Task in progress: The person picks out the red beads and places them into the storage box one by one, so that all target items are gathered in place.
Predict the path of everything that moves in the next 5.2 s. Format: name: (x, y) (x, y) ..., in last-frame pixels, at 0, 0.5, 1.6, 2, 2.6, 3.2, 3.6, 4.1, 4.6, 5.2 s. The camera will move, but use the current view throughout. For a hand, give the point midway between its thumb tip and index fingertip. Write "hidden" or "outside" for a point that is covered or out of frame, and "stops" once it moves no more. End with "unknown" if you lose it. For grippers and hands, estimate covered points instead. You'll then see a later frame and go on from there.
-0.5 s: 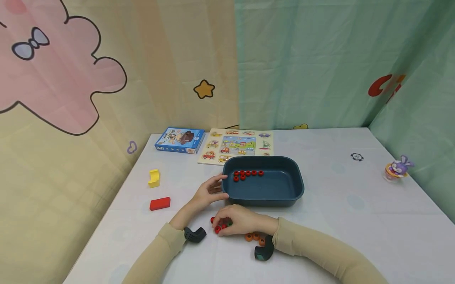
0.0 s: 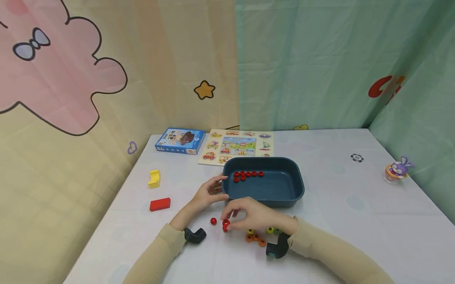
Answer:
red bead: (226, 223) (245, 168) (249, 179) stops
red bead: (225, 229) (225, 229) (225, 229) (225, 229) (225, 229) (224, 228) (231, 222) (253, 171) (255, 174) (255, 178)
right hand: (223, 224) (243, 169) (245, 178) (242, 174) (222, 230) (219, 232) (228, 224) (250, 172) (253, 174) (252, 179)

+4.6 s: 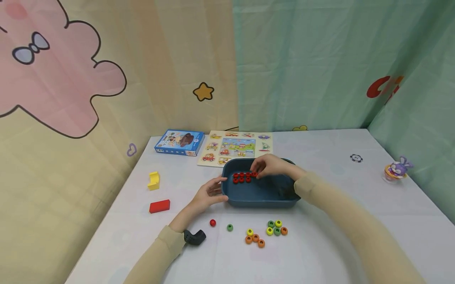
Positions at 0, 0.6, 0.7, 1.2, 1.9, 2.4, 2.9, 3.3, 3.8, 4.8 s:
red bead: (213, 223) (213, 223) (213, 223) (213, 223) (213, 223) (213, 223) (213, 223) (213, 223) (215, 224) (260, 166)
right hand: (253, 175) (252, 180) (251, 180) (251, 180) (235, 173) (210, 222) (209, 226) (209, 227) (211, 228) (258, 166)

